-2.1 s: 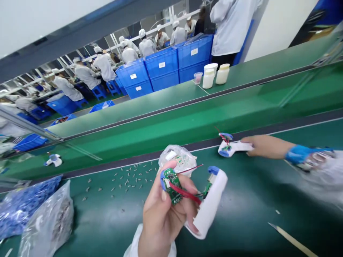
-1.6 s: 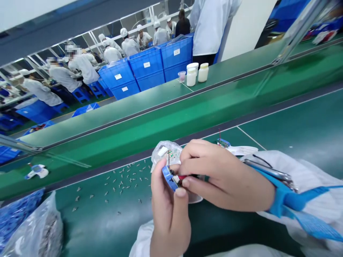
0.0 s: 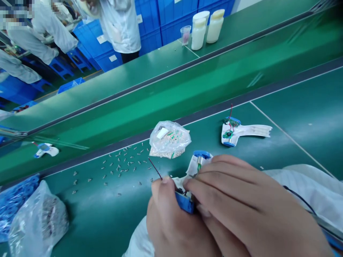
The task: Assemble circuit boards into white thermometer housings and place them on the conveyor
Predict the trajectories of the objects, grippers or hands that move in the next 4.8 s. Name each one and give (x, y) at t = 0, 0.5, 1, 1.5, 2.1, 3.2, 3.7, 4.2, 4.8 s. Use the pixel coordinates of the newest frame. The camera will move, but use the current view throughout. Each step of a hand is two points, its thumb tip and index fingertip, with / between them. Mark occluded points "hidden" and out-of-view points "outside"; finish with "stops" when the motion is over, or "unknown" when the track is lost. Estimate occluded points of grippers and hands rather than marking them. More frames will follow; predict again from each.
white thermometer housing with wired circuit board: (189, 182) (187, 179) (190, 176) (183, 178) (204, 203) (205, 196) (209, 202) (212, 201) (217, 190)
left hand: (174, 194)/(163, 184) (190, 183)/(166, 162) (187, 174)/(173, 152) (170, 180)/(153, 154) (181, 195)/(184, 157) (191, 181)/(191, 152) (200, 184)/(197, 154) (199, 188)/(191, 156) (194, 173)/(187, 148)
right hand: (199, 189)/(196, 209) (195, 180)/(200, 200) (192, 161)/(206, 180) (202, 170)/(201, 184) (228, 195)/(230, 227) (226, 196)/(216, 209) (237, 197)/(223, 219) (263, 193)/(235, 189) (275, 184)/(277, 190)

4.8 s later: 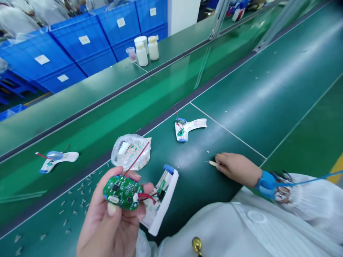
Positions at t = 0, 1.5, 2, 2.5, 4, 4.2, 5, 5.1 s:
white thermometer housing with wired circuit board: (145, 196) (134, 214) (134, 203) (133, 193) hidden (147, 220) (140, 203) (136, 203)
small blade tool with cream handle: (217, 165) hidden hidden (159, 187) hidden (164, 185) (171, 181) (165, 181)
left hand: (121, 190)/(119, 168) (120, 217)/(123, 179) unknown

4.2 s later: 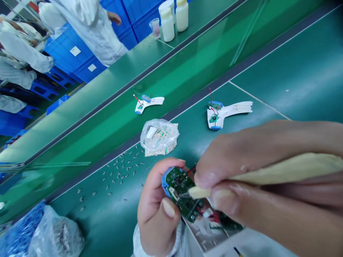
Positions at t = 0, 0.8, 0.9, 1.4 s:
white thermometer housing with wired circuit board: (197, 207) (184, 188) (179, 186) (191, 187)
small blade tool with cream handle: hidden (246, 170) (230, 169) hidden
left hand: (177, 194)/(182, 163) (183, 188)/(170, 162) (178, 187)/(165, 164) (170, 179)/(169, 157)

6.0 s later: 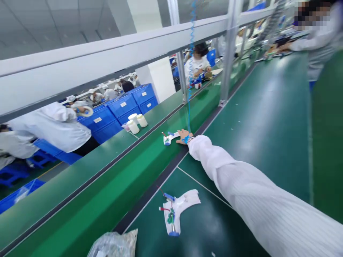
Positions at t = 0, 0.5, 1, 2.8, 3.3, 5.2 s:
white thermometer housing with wired circuit board: (171, 138) (199, 166) (206, 174) stops
right hand: (175, 138)/(176, 133) (200, 166)/(206, 163) outside outside outside outside

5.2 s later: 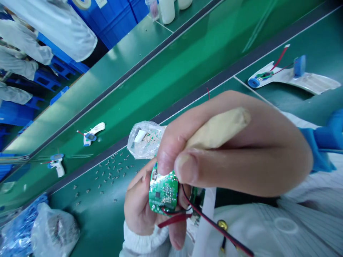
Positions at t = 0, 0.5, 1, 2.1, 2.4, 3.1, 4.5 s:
small blade tool with cream handle: (210, 134) (230, 144) hidden hidden hidden hidden hidden

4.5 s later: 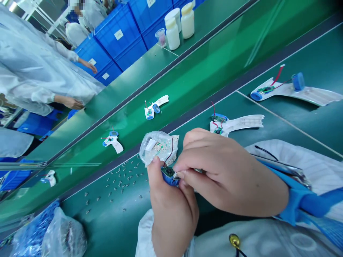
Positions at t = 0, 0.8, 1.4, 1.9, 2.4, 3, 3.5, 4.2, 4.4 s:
white thermometer housing with wired circuit board: hidden (145, 185) (176, 152) (217, 17) stops
white thermometer housing with wired circuit board: (155, 107) (155, 107) (155, 107) (174, 88) (167, 92) (145, 156) (137, 162) (143, 181) (129, 177)
left hand: (181, 176)/(154, 154) (171, 171)/(141, 159) (170, 160)/(143, 144) unknown
right hand: (185, 165)/(187, 182) (174, 173)/(170, 189) (174, 132)/(179, 139) (179, 79)/(179, 73) (177, 99)/(183, 98) (169, 139)/(165, 144) (157, 145)/(149, 129) (152, 131)/(156, 139) (154, 124)/(157, 131)

